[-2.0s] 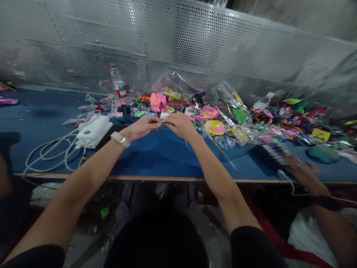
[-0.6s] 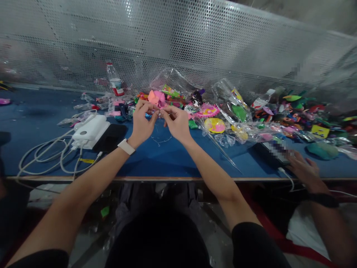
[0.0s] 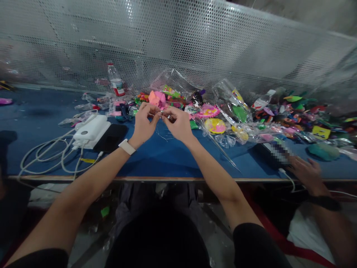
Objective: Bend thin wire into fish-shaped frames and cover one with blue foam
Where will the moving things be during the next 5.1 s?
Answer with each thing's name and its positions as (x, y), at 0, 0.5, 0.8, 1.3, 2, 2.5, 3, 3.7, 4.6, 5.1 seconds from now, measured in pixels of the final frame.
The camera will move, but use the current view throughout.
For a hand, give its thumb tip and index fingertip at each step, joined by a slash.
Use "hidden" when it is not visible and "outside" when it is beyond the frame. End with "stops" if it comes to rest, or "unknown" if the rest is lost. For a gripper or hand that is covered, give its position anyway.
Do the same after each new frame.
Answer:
fish-shaped thin wire frame: (163, 129) (160, 132) (163, 130) (177, 130) (171, 110) (161, 111) (162, 125) (159, 127) (164, 128) (165, 128)
left hand: (163, 111)/(159, 114) (160, 112)/(158, 113) (164, 112)/(159, 108) (173, 132)/(169, 128) (161, 114)/(156, 111) (149, 105)/(144, 101) (161, 112)/(157, 100) (162, 117)/(160, 114) (162, 112)/(161, 111) (163, 113)/(162, 115)
right hand: (160, 115)/(162, 118) (159, 117)/(159, 119) (161, 116)/(163, 118) (172, 105)/(174, 109) (185, 98)/(187, 102) (171, 108)/(178, 100) (159, 115)/(161, 116) (159, 122)/(158, 123) (164, 111)/(163, 113) (163, 112)/(162, 115)

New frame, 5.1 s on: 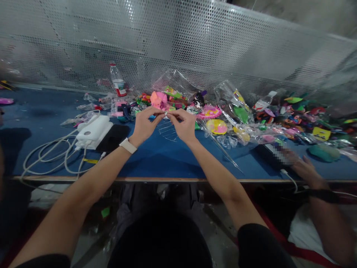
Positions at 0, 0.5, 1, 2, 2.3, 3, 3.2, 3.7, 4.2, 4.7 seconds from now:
fish-shaped thin wire frame: (168, 129) (170, 128) (169, 128) (165, 135) (164, 135) (168, 133) (168, 133) (169, 132) (169, 131) (166, 132)
right hand: (167, 113)/(165, 116) (167, 113)/(165, 116) (168, 114)/(165, 115) (167, 120)/(164, 118) (167, 120)/(164, 115) (168, 114)/(167, 108) (167, 113)/(167, 112) (165, 113)/(167, 115) stops

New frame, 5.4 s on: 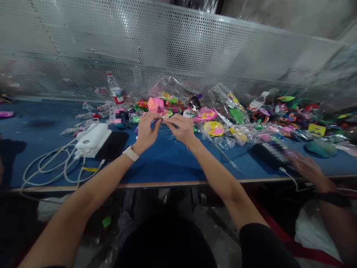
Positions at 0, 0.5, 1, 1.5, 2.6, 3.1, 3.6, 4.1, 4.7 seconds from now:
fish-shaped thin wire frame: (169, 134) (171, 135) (170, 135) (167, 141) (170, 151) (172, 152) (168, 144) stops
blue foam clay: hidden hidden hidden (148, 120) (148, 120) (148, 120) (148, 120) (148, 120) (159, 115)
left hand: (162, 119)/(161, 121) (164, 120)/(163, 126) (164, 121)/(162, 126) (162, 120)/(160, 127) (173, 157)/(177, 143) (172, 159)/(177, 143) (170, 154)/(174, 139) (171, 145)/(172, 137) (162, 134)/(162, 127)
right hand: (164, 122)/(161, 122) (164, 123)/(161, 122) (166, 121)/(165, 123) (161, 127)/(165, 130) (170, 135)/(168, 135) (162, 137)/(159, 134) (156, 116)/(152, 110) (151, 125)/(148, 119) (163, 117)/(163, 112)

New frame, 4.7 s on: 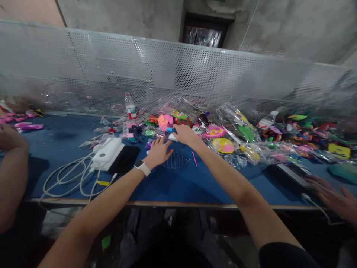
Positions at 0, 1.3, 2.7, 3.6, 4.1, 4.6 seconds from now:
blue foam clay: (170, 130) (179, 144) (183, 142) (178, 141) (179, 143) (178, 146)
left hand: (172, 149)/(172, 141) (179, 148)/(180, 139) (182, 150)/(180, 152) (173, 144)/(173, 147) (181, 149)/(181, 141) (179, 141)/(180, 145)
right hand: (174, 132)/(174, 128) (179, 145)/(182, 147) (181, 144)/(185, 152) (180, 144)/(186, 148) (184, 140)/(186, 145) (180, 153)/(175, 144)

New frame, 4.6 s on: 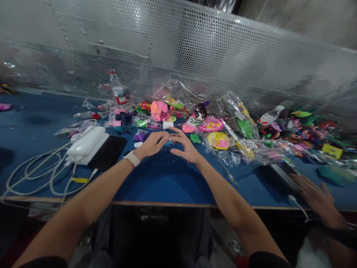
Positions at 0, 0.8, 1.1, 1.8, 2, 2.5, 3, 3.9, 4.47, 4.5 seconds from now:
blue foam clay: (168, 142) (167, 146) (166, 148) (167, 145) (169, 142) (162, 138) (169, 141) (173, 144) (174, 132) (174, 132)
left hand: (170, 136)/(171, 140) (167, 133)/(173, 143) (169, 135)/(169, 147) (170, 135)/(160, 143) (162, 131)/(153, 138) (159, 127)/(162, 131) (166, 135)/(170, 132) (168, 132)/(172, 133) (169, 133)/(168, 130) (169, 132)/(168, 130)
right hand: (170, 151)/(165, 139) (162, 158)/(158, 144) (161, 160)/(156, 146) (168, 155)/(160, 143) (177, 145)/(178, 148) (174, 139)/(174, 135) (169, 141)/(168, 139) (166, 147)/(168, 144) (177, 135)/(177, 134) (177, 135)/(177, 134)

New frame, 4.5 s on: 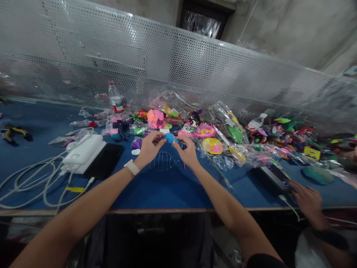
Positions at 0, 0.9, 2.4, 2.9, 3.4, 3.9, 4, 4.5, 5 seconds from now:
blue foam clay: (171, 138) (176, 140) (180, 140) (177, 141) (170, 136) (167, 133) (168, 136) (168, 142) (177, 139)
left hand: (166, 139)/(165, 137) (170, 140)/(173, 140) (172, 144)/(184, 143) (160, 131)/(179, 139) (151, 127)/(171, 134) (155, 130)/(168, 134) (159, 135)/(169, 137) (169, 151)/(173, 149) (171, 151)/(177, 148)
right hand: (173, 141)/(173, 140) (174, 143)/(174, 137) (168, 145)/(169, 147) (167, 146)/(167, 146) (179, 138)/(179, 138) (183, 136)/(185, 127) (185, 137)/(186, 126) (168, 147)/(162, 139) (187, 136)/(183, 128)

